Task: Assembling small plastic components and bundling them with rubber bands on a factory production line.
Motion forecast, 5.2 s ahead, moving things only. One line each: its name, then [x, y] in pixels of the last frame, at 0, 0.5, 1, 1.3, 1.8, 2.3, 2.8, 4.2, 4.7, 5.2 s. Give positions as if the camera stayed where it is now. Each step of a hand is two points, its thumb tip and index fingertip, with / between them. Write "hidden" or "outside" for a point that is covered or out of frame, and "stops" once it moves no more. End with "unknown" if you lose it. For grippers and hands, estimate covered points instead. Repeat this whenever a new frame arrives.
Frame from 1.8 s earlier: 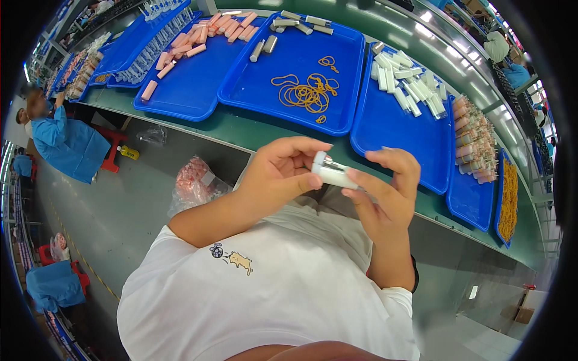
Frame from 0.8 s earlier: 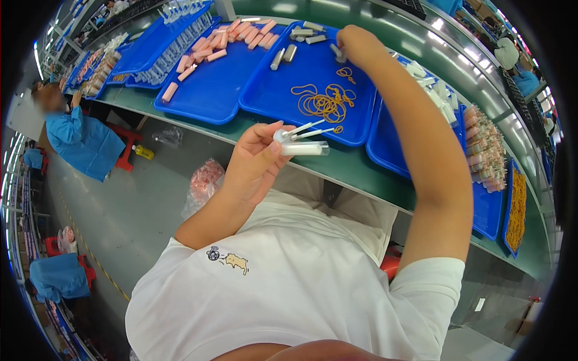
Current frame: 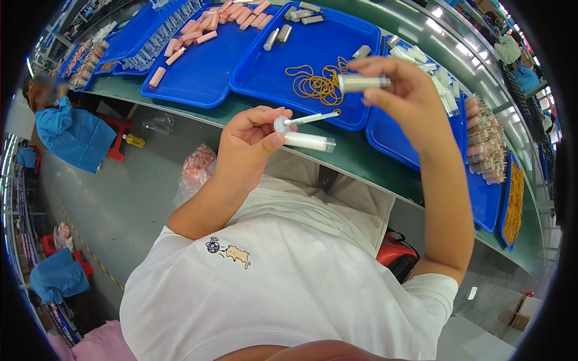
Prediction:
three-pronged clear plastic cap: [283, 125] [303, 148] [308, 159] [315, 166] [328, 174] [324, 185] [318, 174] [227, 142] [266, 149] [276, 160]
white plastic tube: [308, 142] [325, 170] [328, 175] [333, 179] hidden hidden hidden [256, 134] [299, 153] [305, 160]
gray plastic tube: [363, 83] [381, 158] [369, 167] [368, 175] [360, 179] [357, 189] [344, 181] [244, 151] [292, 171] [300, 179]
pink plastic tube: hidden hidden hidden hidden hidden hidden hidden [294, 95] [350, 144] [350, 149]
left hand: [280, 139]/[278, 112] [300, 165]/[305, 136] [305, 175]/[311, 148] [315, 181]/[320, 159] [327, 195]/[334, 170] [321, 189]/[328, 170] [313, 181]/[324, 154] [230, 161]/[227, 124] [261, 179]/[270, 134] [281, 183]/[282, 142]
right hand: [367, 94]/[364, 74] [378, 173]/[387, 150] [362, 183]/[375, 165] [361, 189]/[375, 173] [350, 193]/[360, 179] [350, 202]/[359, 184] [341, 196]/[346, 179] [310, 100]/[294, 87] [357, 156]/[359, 133] [358, 162]/[361, 140]

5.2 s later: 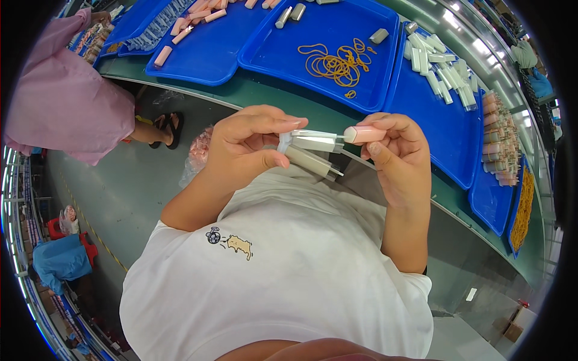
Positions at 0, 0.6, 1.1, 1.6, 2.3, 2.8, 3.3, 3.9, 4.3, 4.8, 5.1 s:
three-pronged clear plastic cap: [284, 142] [299, 147] [312, 157] [316, 160] [319, 171] [316, 173] [293, 155] [256, 119] [261, 123] stops
white plastic tube: [316, 143] [324, 147] [330, 152] [342, 149] [342, 159] [342, 160] [314, 146] [277, 111] [284, 120] stops
gray plastic tube: [310, 162] [324, 164] [338, 169] [339, 170] hidden hidden hidden [288, 127] [291, 138] [285, 150] [286, 152]
pink plastic tube: [365, 134] [365, 149] [362, 156] [366, 162] [346, 176] [343, 180] [316, 161] [267, 125] [270, 132] [258, 138] [258, 141]
left hand: [289, 167]/[292, 123] [303, 173]/[311, 127] [315, 188]/[325, 138] [309, 164]/[319, 142] [315, 184]/[324, 152] [310, 185]/[320, 151] [300, 163]/[315, 136] [239, 121]/[263, 102] [236, 117]/[275, 105] [227, 118]/[273, 103] [224, 117]/[273, 102]
right hand: [372, 148]/[377, 125] [372, 164]/[380, 144] [365, 169]/[371, 159] [370, 177]/[380, 164] [353, 191]/[361, 170] [351, 194]/[354, 178] [345, 175]/[339, 152] [361, 72]/[368, 71] [373, 61]/[376, 58] [377, 58]/[367, 44] [388, 39]/[379, 27]

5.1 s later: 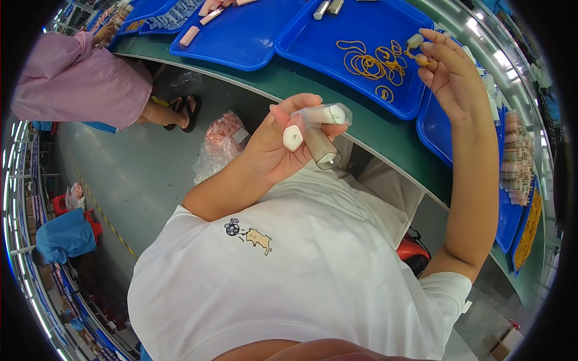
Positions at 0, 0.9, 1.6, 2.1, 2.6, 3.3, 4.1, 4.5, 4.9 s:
three-pronged clear plastic cap: [296, 118] [301, 110] [310, 120] [309, 122] [308, 122] [307, 123] [320, 136] [352, 111] [422, 132]
white plastic tube: [325, 115] [328, 105] [337, 124] [334, 123] [332, 127] [329, 132] [347, 137] [364, 96] [367, 173]
gray plastic tube: [321, 148] [328, 136] [341, 148] [339, 151] [344, 155] [335, 160] [353, 167] [365, 114] hidden
pink plastic tube: [293, 134] [301, 130] [314, 147] [311, 149] [313, 148] [315, 147] [346, 153] [350, 105] [432, 140]
yellow rubber band: [419, 60] [388, 163] [371, 166] [362, 164] [364, 167] [377, 176] [362, 135] [370, 143] [380, 176]
left hand: [258, 105]/[312, 96] [262, 107]/[310, 88] [277, 122]/[320, 103] [273, 123]/[318, 102] unknown
right hand: [427, 47]/[418, 33] [347, 186]/[376, 156] [341, 167]/[362, 148] [340, 174]/[359, 156] [338, 179]/[365, 154] [342, 193]/[373, 162] [358, 173]/[373, 156] [396, 197]/[418, 181] [363, 204]/[414, 140]

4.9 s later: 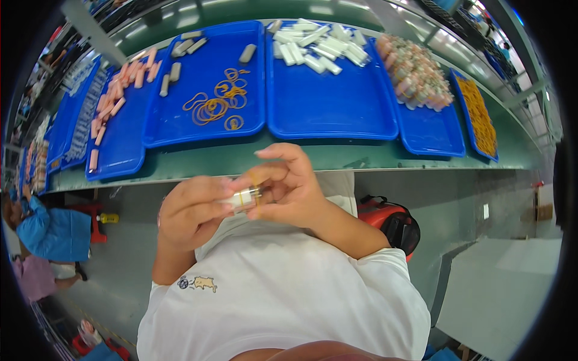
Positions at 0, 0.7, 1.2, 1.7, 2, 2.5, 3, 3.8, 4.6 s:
three-pronged clear plastic cap: [268, 133] [389, 96] [405, 111] [411, 108] [409, 108] [411, 114] hidden hidden hidden
white plastic tube: [240, 199] [414, 97] [416, 103] hidden hidden hidden hidden hidden hidden
pink plastic tube: [270, 136] [411, 110] [416, 110] [426, 101] [425, 100] [428, 110] hidden hidden hidden
yellow rubber band: [253, 194] [422, 105] [420, 104] hidden hidden hidden hidden hidden hidden
three-pronged clear plastic cap: hidden hidden hidden hidden hidden hidden [82, 47] [175, 173] [214, 187]
white plastic tube: hidden hidden hidden hidden hidden hidden hidden [293, 49] [282, 166]
left hand: [233, 212]/[230, 205] [227, 206]/[214, 175] [173, 182]/[172, 176] [83, 148]/[80, 145] [60, 106]/[51, 108] [105, 49]/[92, 56] [73, 48]/[77, 42] [165, 192]/[181, 151] [230, 219]/[212, 168]
right hand: [255, 224]/[261, 147] [406, 118]/[425, 101] [410, 115]/[423, 92] [429, 113]/[439, 100] [424, 111]/[427, 102] [420, 120]/[421, 115] [367, 92]/[361, 77] [301, 56]/[293, 43] [313, 149]/[291, 136]

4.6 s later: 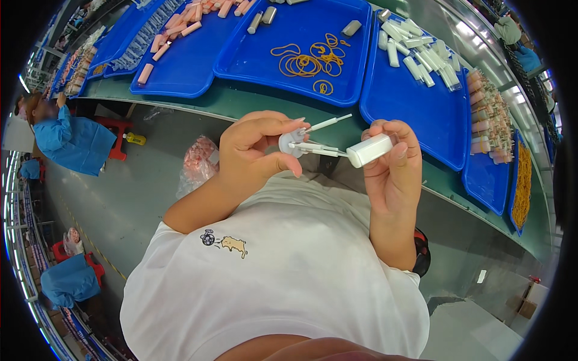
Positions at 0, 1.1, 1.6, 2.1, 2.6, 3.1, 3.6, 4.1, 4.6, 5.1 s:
three-pronged clear plastic cap: [294, 143] [304, 149] [304, 150] [314, 155] [320, 161] [316, 158] [238, 127] [235, 125] [261, 136] [278, 144]
white plastic tube: [369, 150] [361, 153] [357, 160] [353, 167] [345, 167] [340, 167] [257, 137] [261, 135] [291, 149] [302, 155]
gray plastic tube: [351, 28] [351, 28] [351, 28] [351, 28] [351, 28] [351, 28] [351, 28] [333, 20] [348, 145] [348, 156]
left hand: [299, 182]/[297, 122] [313, 172]/[312, 134] [310, 162]/[311, 137] [305, 149]/[317, 153] [312, 156]/[322, 159] [305, 156]/[323, 151] [230, 132]/[241, 113] [230, 131]/[235, 106] [266, 154]/[263, 121] [284, 161]/[282, 131]
right hand: [407, 147]/[387, 125] [374, 152]/[384, 146] [368, 173]/[378, 151] [357, 185]/[369, 161] [349, 186]/[360, 161] [348, 184]/[359, 161] [364, 37]/[346, 23] [340, 30]/[328, 15] [358, 158]/[358, 131] [348, 169]/[356, 149]

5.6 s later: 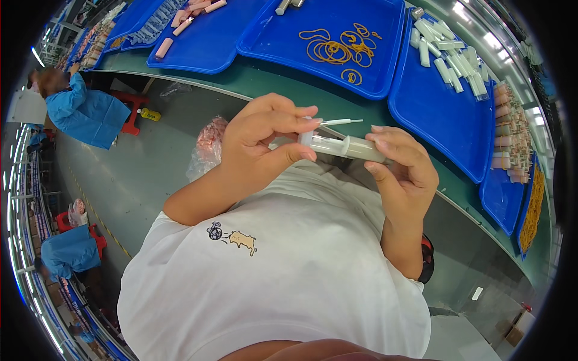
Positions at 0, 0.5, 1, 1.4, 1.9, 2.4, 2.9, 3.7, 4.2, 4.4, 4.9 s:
three-pronged clear plastic cap: [306, 138] [320, 149] [298, 124] [216, 107] [192, 117] [241, 113] [295, 126] [307, 138] [308, 141] [312, 145] [312, 146]
white plastic tube: [327, 147] [331, 137] [335, 127] [242, 92] [214, 100] [272, 99] [326, 112] [336, 126] [339, 127] [344, 132] [345, 132]
gray plastic tube: [366, 150] [346, 153] [311, 139] [236, 112] [212, 118] [268, 130] [322, 144] [332, 154] [335, 157] [338, 158] [340, 159]
pink plastic tube: hidden hidden hidden hidden outside [332, 107] [373, 147] [372, 156] [375, 162] stops
left hand: [310, 156]/[314, 124] [324, 172]/[329, 140] [298, 142]/[310, 111] [210, 110]/[222, 90] [185, 122]/[192, 102] [247, 130]/[247, 98] [299, 141]/[304, 112] [312, 164]/[319, 135] [313, 167]/[322, 141] [316, 171]/[326, 148] [317, 174]/[326, 149]
right hand: [364, 167]/[377, 146] [347, 170]/[358, 147] [335, 155]/[334, 137] [271, 4]/outside outside [328, 116]/[323, 99] [367, 167]/[373, 137] [367, 170]/[377, 146] [369, 179]/[380, 154] stops

